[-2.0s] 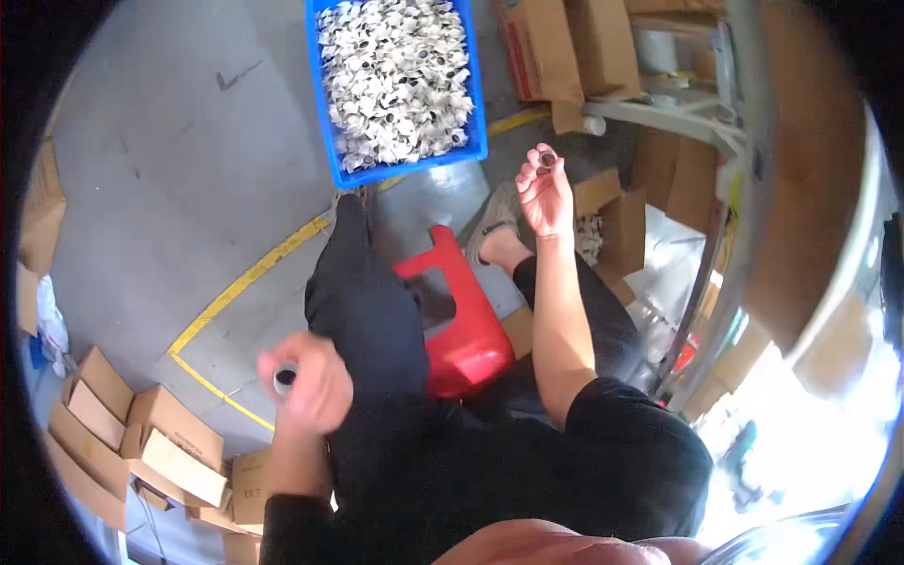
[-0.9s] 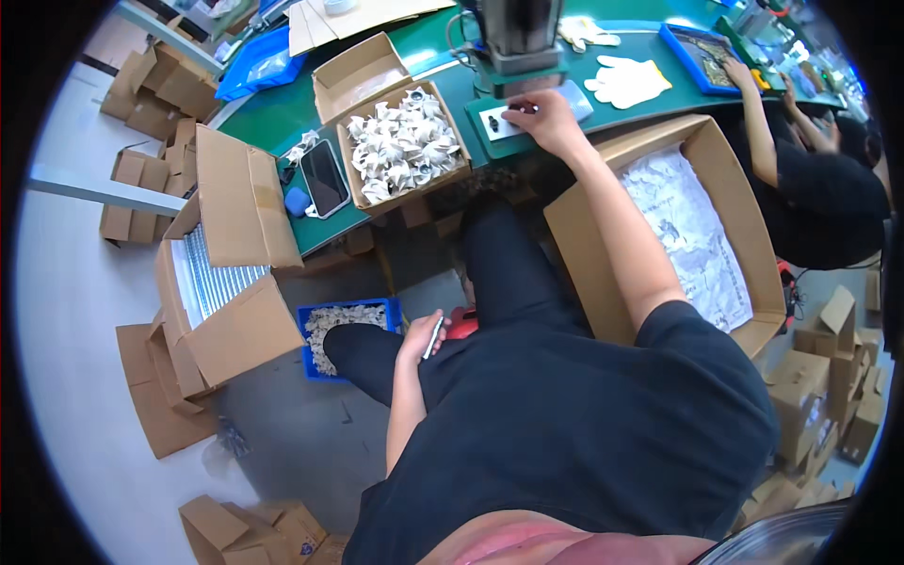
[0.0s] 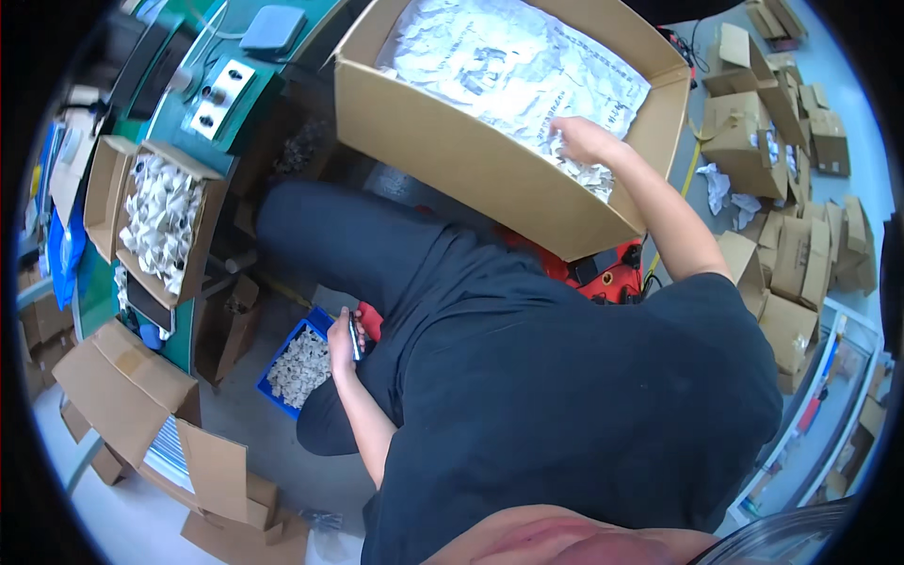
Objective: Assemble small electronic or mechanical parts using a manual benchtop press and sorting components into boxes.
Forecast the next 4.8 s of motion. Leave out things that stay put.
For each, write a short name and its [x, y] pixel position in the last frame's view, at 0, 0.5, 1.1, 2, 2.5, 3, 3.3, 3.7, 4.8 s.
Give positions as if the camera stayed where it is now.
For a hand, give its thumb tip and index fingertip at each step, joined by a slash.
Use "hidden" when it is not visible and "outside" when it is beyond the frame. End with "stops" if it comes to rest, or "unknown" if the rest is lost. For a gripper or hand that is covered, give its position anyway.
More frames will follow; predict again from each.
stack of metal rings: [355, 338] [344, 324] [357, 346] [351, 319] [358, 325] [347, 327] [321, 327] [306, 324] [367, 334]
white plastic part: [558, 138] [273, 33] [214, 88] [247, 68] [222, 80] hidden hidden hidden hidden
small metal ring: hidden hidden hidden hidden hidden hidden [303, 303] [228, 200] [214, 93]
right hand: [562, 152]/[555, 139] [280, 38]/[283, 19] [218, 94]/[201, 90] [244, 49]/[239, 40] [217, 95]/[212, 72] [164, 186]/[152, 168] [282, 287]/[265, 283] [234, 206]/[224, 192] [574, 141]/[571, 130]

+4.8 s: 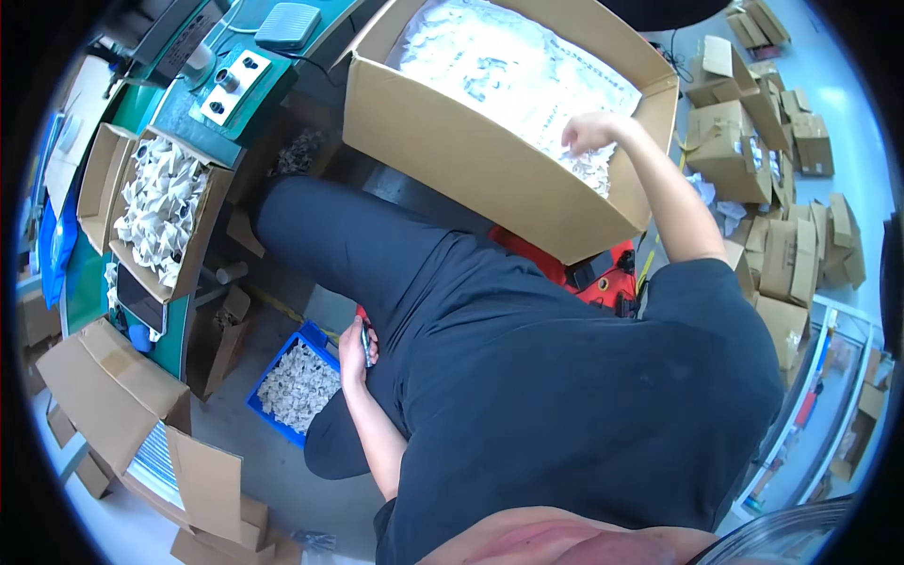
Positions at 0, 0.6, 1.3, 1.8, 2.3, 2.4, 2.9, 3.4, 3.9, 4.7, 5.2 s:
stack of metal rings: [366, 343] [353, 329] [357, 353] [348, 340] [339, 328] [343, 328] [331, 326] [331, 332] [324, 322] hidden hidden
white plastic part: [569, 151] [524, 45] [356, 30] [261, 46] [244, 63] [229, 70] [154, 163] hidden hidden hidden hidden
small metal ring: hidden hidden hidden hidden hidden hidden hidden [314, 314] [224, 84] hidden hidden
left hand: [354, 317]/[370, 328] [339, 302]/[355, 305] [338, 333]/[355, 330] unknown
right hand: [571, 145]/[567, 135] [519, 57]/[522, 45] [221, 85]/[212, 71] [261, 10]/[254, 8] [243, 70]/[228, 57] [231, 87]/[212, 74] [162, 176]/[146, 155] [302, 319]/[286, 318] [226, 98]/[226, 79] outside [555, 103]/[562, 100]

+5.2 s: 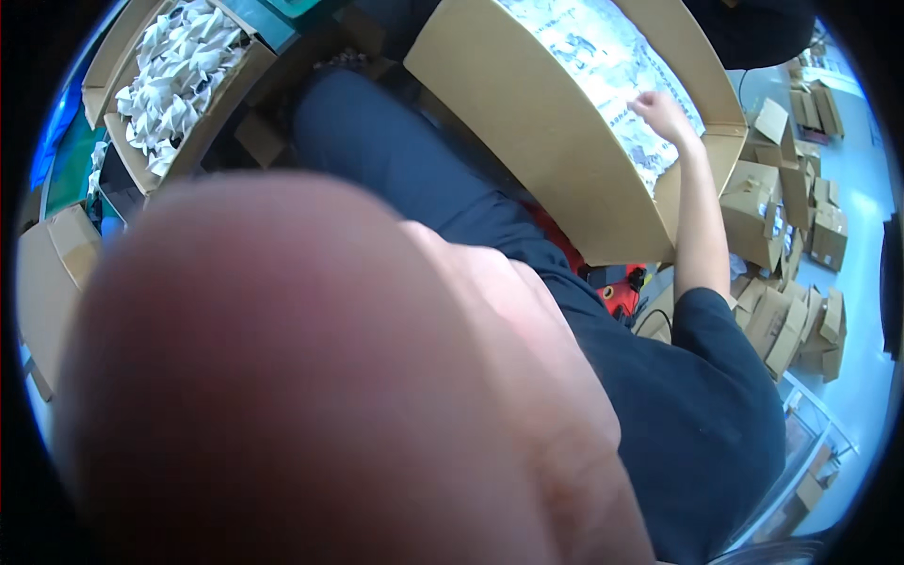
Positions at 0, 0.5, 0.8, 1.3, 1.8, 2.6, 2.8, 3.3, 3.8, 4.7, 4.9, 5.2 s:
stack of metal rings: hidden hidden [326, 244] [335, 281] [339, 277] [334, 280] [339, 284] [331, 288] [333, 284] [339, 280] [340, 296] [334, 287]
white plastic part: hidden hidden [640, 89] outside outside outside outside outside outside [98, 101] hidden hidden
left hand: [369, 167]/[480, 124] [282, 227]/[360, 166] [319, 221]/[345, 206] [322, 265]/[335, 256] [326, 265]/[338, 258] [318, 267]/[329, 260] [321, 272]/[332, 266] [315, 275]/[326, 270] [313, 273]/[323, 266] [323, 269]/[338, 257] [321, 281]/[341, 268] [316, 273]/[352, 259]
right hand: [630, 108]/[636, 108] [644, 175]/[643, 167] [651, 92]/[639, 87] outside outside outside outside outside outside [109, 86]/[105, 65] [229, 132]/[219, 117] [334, 278]/[311, 266]

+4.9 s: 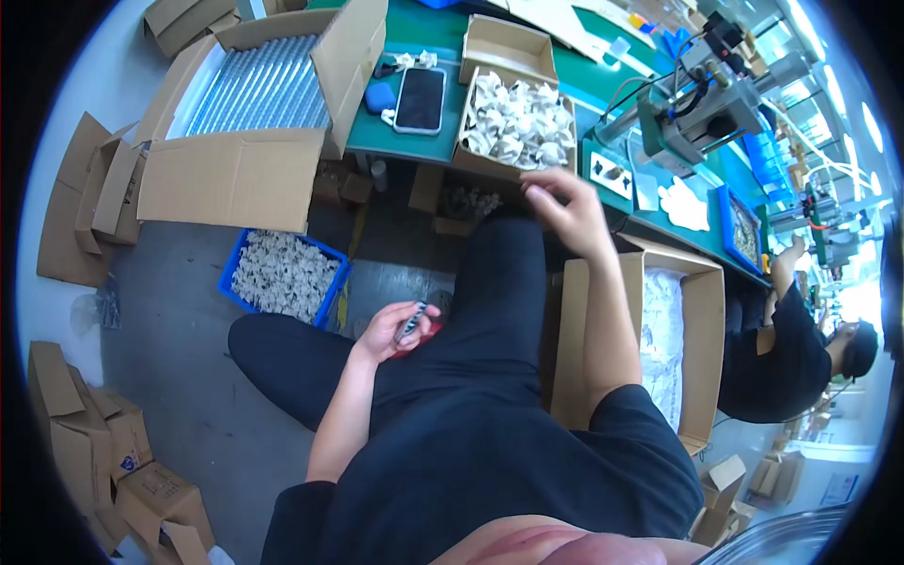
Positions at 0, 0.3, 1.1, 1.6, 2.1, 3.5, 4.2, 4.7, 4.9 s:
stack of metal rings: [410, 323] [444, 314] [408, 344] [407, 329] [421, 305] [454, 287] [400, 317] stops
small metal ring: hidden [457, 298] hidden hidden [598, 161] hidden hidden hidden hidden
left hand: [414, 302]/[432, 312] [450, 296]/[469, 314] [416, 327]/[430, 337] [420, 313]/[428, 323] [433, 289]/[440, 301] [472, 281]/[482, 286] [409, 296]/[415, 304] [412, 304]/[416, 313] [408, 302]/[411, 311]
right hand: [530, 196]/[528, 181] [466, 310]/[459, 290] [602, 162]/[615, 169] [659, 358]/[663, 369] [611, 422]/[617, 425] [617, 172]/[624, 161] [622, 176]/[622, 160] [658, 167]/[657, 163] [643, 155]/[644, 149]

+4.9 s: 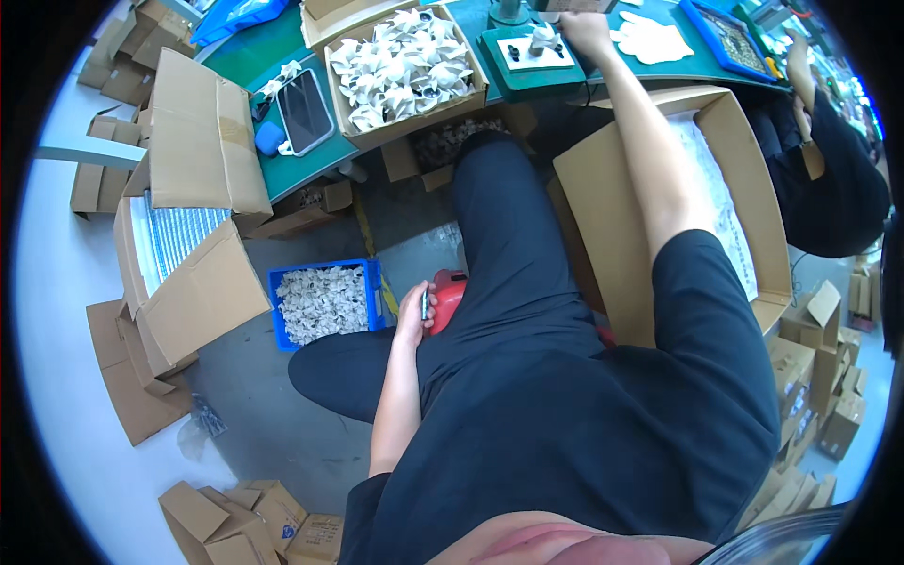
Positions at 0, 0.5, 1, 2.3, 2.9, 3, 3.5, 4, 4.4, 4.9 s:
stack of metal rings: [424, 304] [420, 310] [423, 308] [426, 308] [417, 306] [419, 302] [432, 280] [420, 298] [419, 303] [416, 309]
white plastic part: [542, 37] [541, 41] [402, 46] hidden hidden hidden hidden hidden hidden hidden
white plastic part: hidden hidden hidden hidden hidden hidden hidden [677, 218] [565, 63] [532, 40]
left hand: [421, 286]/[430, 290] [419, 289]/[426, 294] [422, 286]/[428, 292] [418, 292]/[441, 291] [414, 287]/[430, 285] [411, 287]/[426, 285] [432, 265]/[441, 265] [422, 281]/[430, 281] [420, 284]/[427, 285] [415, 291]/[422, 293]
right hand: [558, 10]/[555, 4] [543, 42]/[538, 29] [373, 59]/[379, 30] [517, 39]/[527, 30] [704, 191]/[714, 195] [691, 250]/[697, 257] [667, 270]/[673, 268] [670, 213]/[673, 215] [571, 50]/[558, 44] [540, 24]/[528, 22]

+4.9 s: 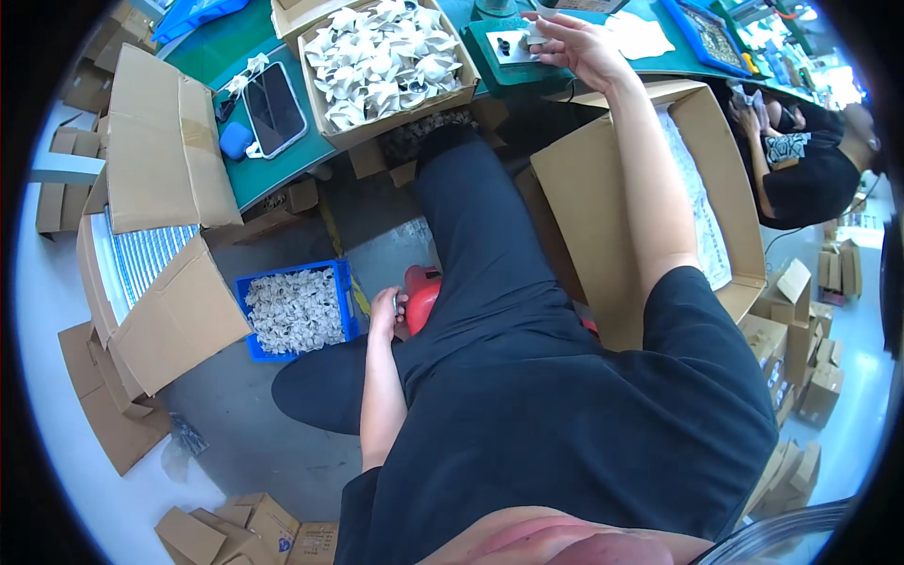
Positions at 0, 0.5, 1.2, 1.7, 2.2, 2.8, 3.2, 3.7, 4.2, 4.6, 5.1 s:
stack of metal rings: [395, 305] [401, 294] [396, 304] [397, 303] [397, 301] [438, 285] [433, 286] [439, 301] [393, 287] [401, 273] [395, 279]
white plastic part: [535, 32] [537, 32] [528, 26] [537, 32] [413, 29] hidden hidden hidden hidden hidden hidden
small metal ring: hidden hidden hidden hidden hidden [444, 264] [526, 62] [525, 47] [525, 35] stops
left hand: [394, 287]/[401, 288] [400, 277]/[406, 279] [393, 289]/[398, 290] [394, 287]/[399, 283] [392, 285]/[401, 282] [433, 267]/[451, 256] [424, 274]/[447, 266] [431, 284]/[448, 284] [388, 272]/[399, 272] [399, 257]/[409, 259] [393, 263]/[402, 265]
right hand: [547, 18]/[532, 14] [543, 18]/[536, 23] [546, 7]/[546, 4] [528, 42]/[528, 24] [411, 31]/[414, 3] [448, 278]/[435, 261] [517, 72]/[524, 58] [531, 33]/[545, 40] [682, 194]/[686, 199] [654, 300]/[656, 299] [650, 283]/[653, 281]

